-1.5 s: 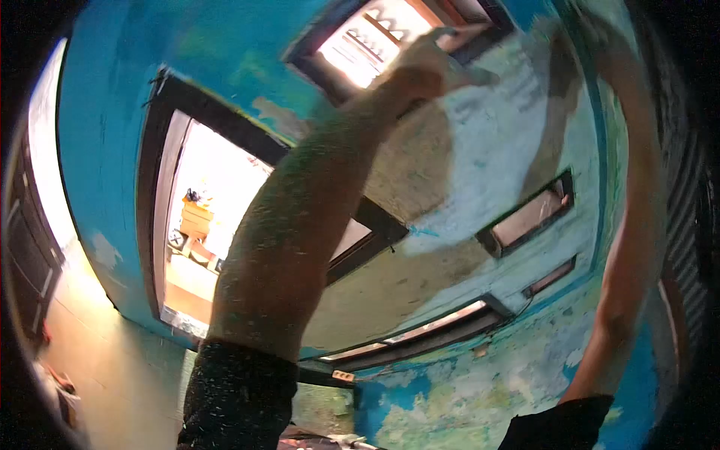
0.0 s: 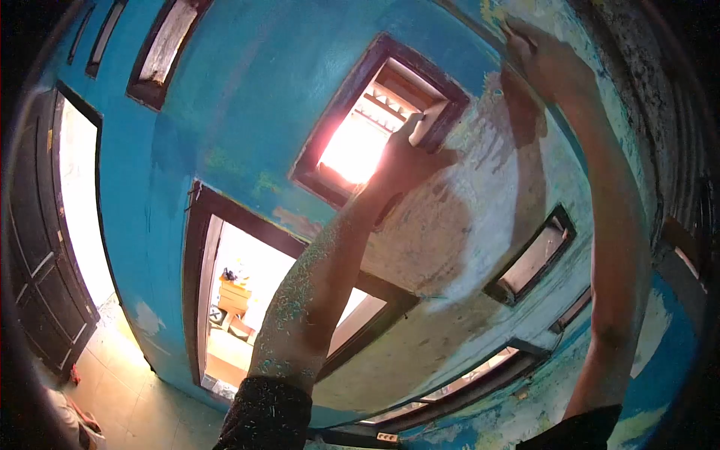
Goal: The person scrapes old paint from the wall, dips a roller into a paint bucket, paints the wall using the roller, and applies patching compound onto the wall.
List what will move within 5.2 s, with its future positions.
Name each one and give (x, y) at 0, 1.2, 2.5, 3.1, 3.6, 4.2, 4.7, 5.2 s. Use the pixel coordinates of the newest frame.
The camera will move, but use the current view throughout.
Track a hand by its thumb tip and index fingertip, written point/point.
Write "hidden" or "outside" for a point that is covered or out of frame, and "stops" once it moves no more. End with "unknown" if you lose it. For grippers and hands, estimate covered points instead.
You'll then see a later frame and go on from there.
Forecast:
paint scraper: (518, 36) (525, 58) (516, 41) (502, 41) (478, 18) (501, 34) (491, 16) (518, 47)
left hand: (452, 157)/(430, 107) (457, 157)/(414, 113) (458, 160)/(411, 120) (457, 156)/(415, 114) (456, 161)/(409, 117) stops
right hand: (514, 32)/(511, 15) (511, 46)/(509, 31) (509, 28)/(507, 14) (501, 36)/(493, 18) (476, 10)/(472, 2) (495, 25)/(492, 13) (492, 14)/(486, 1) (513, 45)/(512, 29)

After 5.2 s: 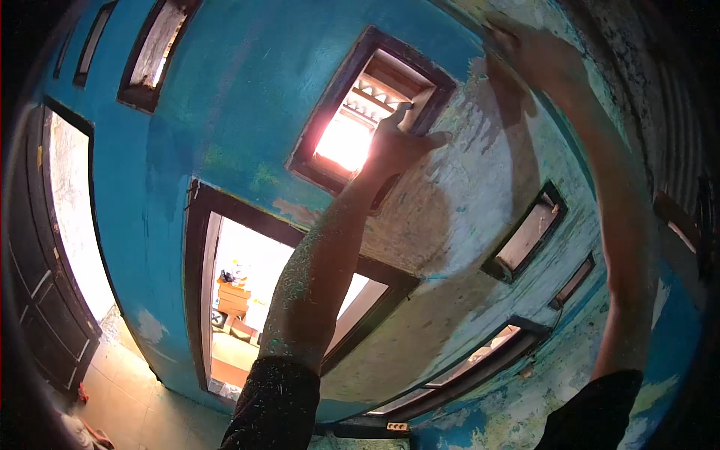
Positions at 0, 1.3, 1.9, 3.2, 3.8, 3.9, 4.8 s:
paint scraper: (499, 34) (575, 132) (581, 136) (481, 347) (586, 244) (603, 215) (597, 183)
left hand: (446, 140)/(401, 108) (446, 139)/(408, 109) (454, 142)/(423, 111) (465, 375)/(456, 360) (536, 327)/(537, 317) (558, 296)/(560, 284) (545, 218)/(554, 204)
right hand: (495, 32)/(493, 17) (571, 135)/(572, 109) (578, 140)/(578, 122) (481, 350)/(474, 336) (582, 258)/(584, 244) (601, 226)/(603, 210) (591, 182)/(592, 174)

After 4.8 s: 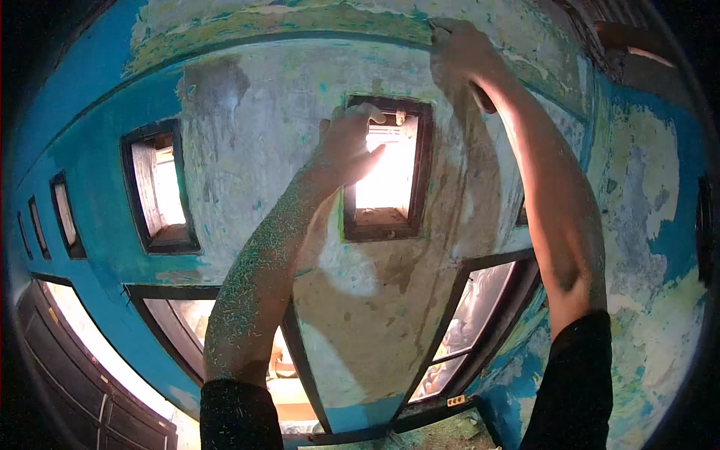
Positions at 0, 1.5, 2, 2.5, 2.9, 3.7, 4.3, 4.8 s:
paint scraper: (448, 45) (485, 48) (498, 39) (493, 23) (476, 31) (488, 48) (538, 35) (546, 83)
left hand: (379, 141)/(378, 117) (375, 151)/(371, 128) (371, 158)/(368, 137) (372, 161)/(369, 133) (356, 168)/(361, 141) (358, 164)/(361, 136) (498, 143)/(502, 123) (482, 136)/(489, 117)
right hand: (433, 50)/(435, 41) (474, 53)/(471, 31) (489, 29)/(487, 22) (487, 26)/(482, 21) (472, 22)/(472, 15) (484, 33)/(488, 33) (530, 33)/(529, 38) (543, 71)/(542, 63)

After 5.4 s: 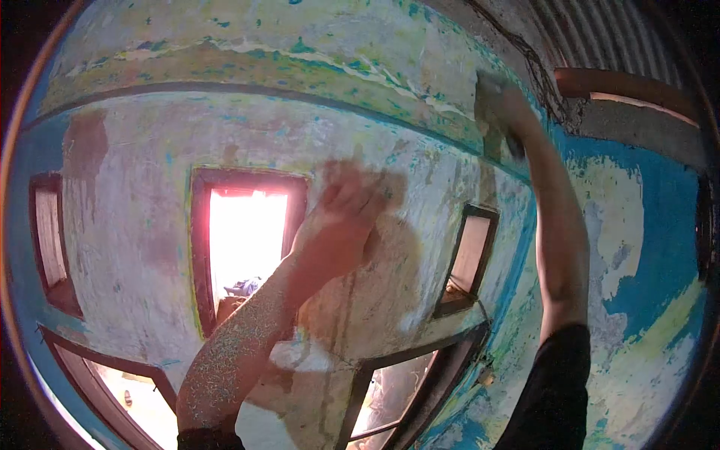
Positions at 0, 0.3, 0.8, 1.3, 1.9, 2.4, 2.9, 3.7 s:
paint scraper: (491, 97) (465, 111) (452, 103) (471, 118) (521, 132) (530, 125) (534, 118) (543, 136)
left hand: (365, 235)/(383, 203) (369, 231)/(385, 196) (367, 239)/(379, 211) (361, 224)/(376, 188) (385, 217)/(388, 197) (382, 218)/(386, 197) (375, 215)/(382, 192) (372, 219)/(375, 198)
right hand: (480, 89)/(481, 88) (458, 104)/(454, 95) (439, 102)/(438, 88) (462, 114)/(468, 100) (519, 129)/(517, 117) (525, 120)/(522, 109) (531, 115)/(529, 107) (539, 135)/(538, 126)

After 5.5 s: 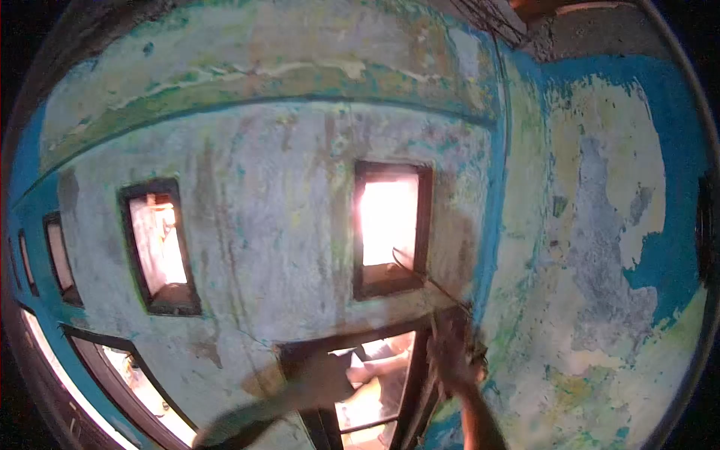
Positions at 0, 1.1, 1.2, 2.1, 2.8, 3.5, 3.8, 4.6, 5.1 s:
paint scraper: (441, 343) outside outside outside outside outside outside outside hidden

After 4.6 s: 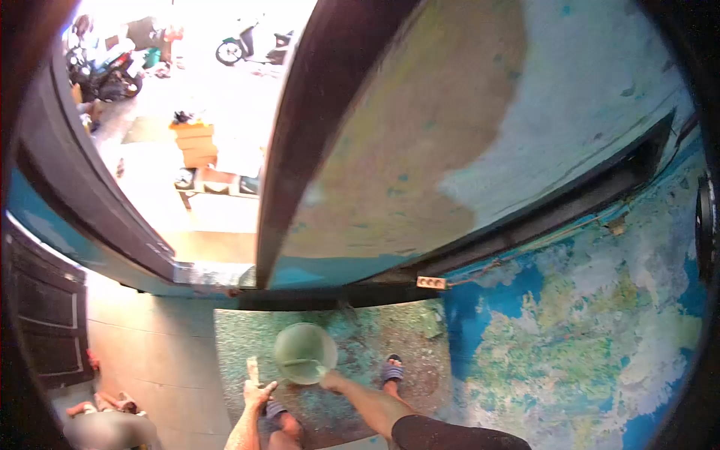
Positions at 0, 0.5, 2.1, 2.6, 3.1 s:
paint roller: (308, 363) (324, 370) hidden hidden hidden
left hand: (276, 384)/(265, 385) outside outside unknown
right hand: (320, 383)/(322, 380) (343, 403)/(344, 402) unknown

